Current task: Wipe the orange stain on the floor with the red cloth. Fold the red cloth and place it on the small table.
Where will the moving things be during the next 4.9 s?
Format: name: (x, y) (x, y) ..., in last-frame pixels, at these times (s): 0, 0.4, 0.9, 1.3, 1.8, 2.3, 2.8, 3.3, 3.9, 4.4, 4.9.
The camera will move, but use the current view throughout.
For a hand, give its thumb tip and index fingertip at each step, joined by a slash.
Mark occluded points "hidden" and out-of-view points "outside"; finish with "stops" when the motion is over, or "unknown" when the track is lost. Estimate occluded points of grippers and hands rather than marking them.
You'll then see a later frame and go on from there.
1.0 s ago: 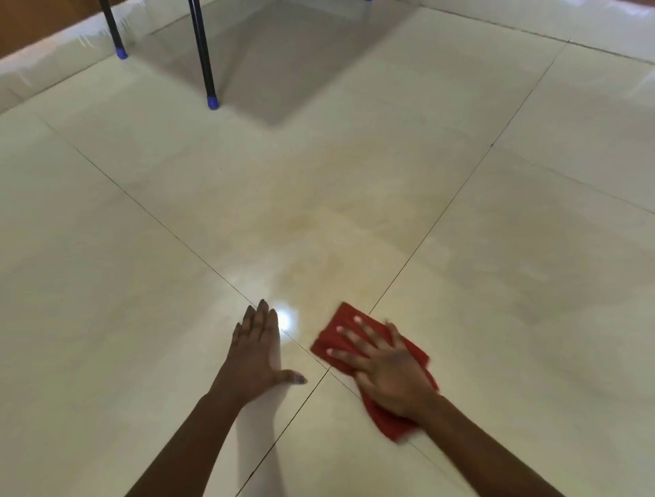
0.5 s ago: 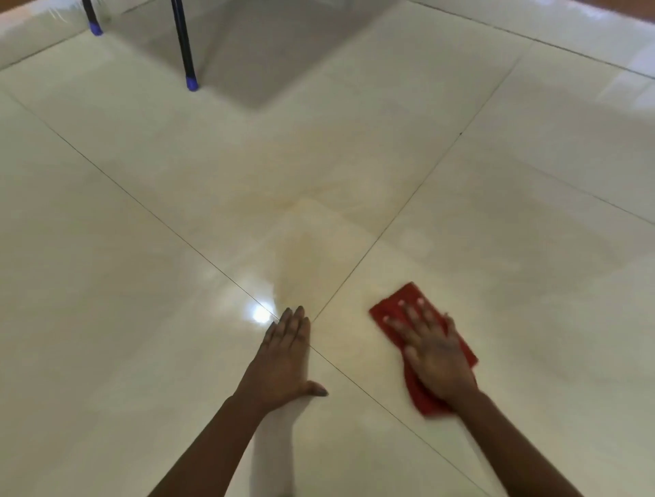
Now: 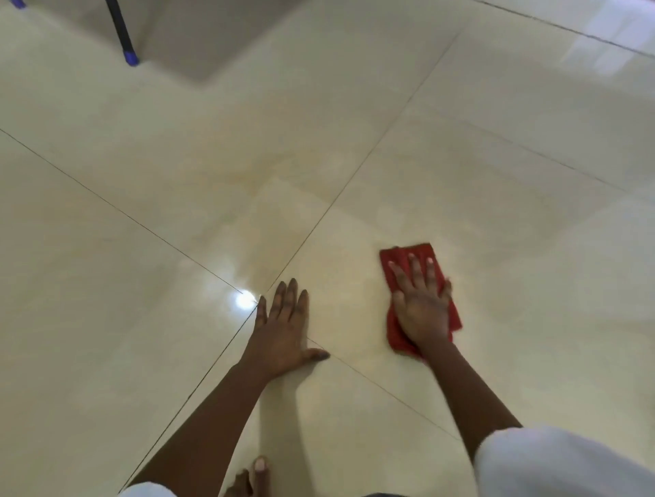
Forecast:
red cloth: (419, 298) (424, 316) (349, 335) (296, 273) hidden hidden hidden hidden hidden hidden hidden
left hand: (334, 353)/(303, 285) (335, 367)/(307, 299) (332, 296)/(339, 307) (277, 213)/(282, 215) unknown
right hand: (399, 292)/(394, 263) (405, 309)/(397, 278) (352, 327)/(332, 290) (304, 241)/(316, 192) unknown

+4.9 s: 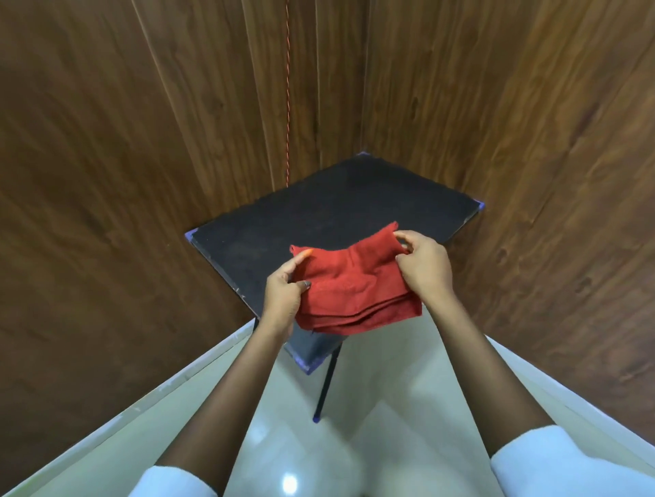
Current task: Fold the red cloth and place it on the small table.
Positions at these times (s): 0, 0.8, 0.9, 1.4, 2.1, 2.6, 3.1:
red cloth: (354, 285) (314, 242) (314, 247) (316, 249) (321, 312) stops
left hand: (310, 291)/(312, 249) (279, 227)/(278, 223) (256, 225)/(285, 233) (284, 259)/(283, 249) (289, 327)/(287, 324) (323, 322)/(308, 313) (315, 325)/(302, 313)
right hand: (403, 256)/(388, 232) (345, 241)/(335, 238) (342, 234)/(335, 235) (340, 244)/(333, 230) (347, 290)/(340, 290) (328, 305)/(323, 289) (335, 305)/(328, 291)

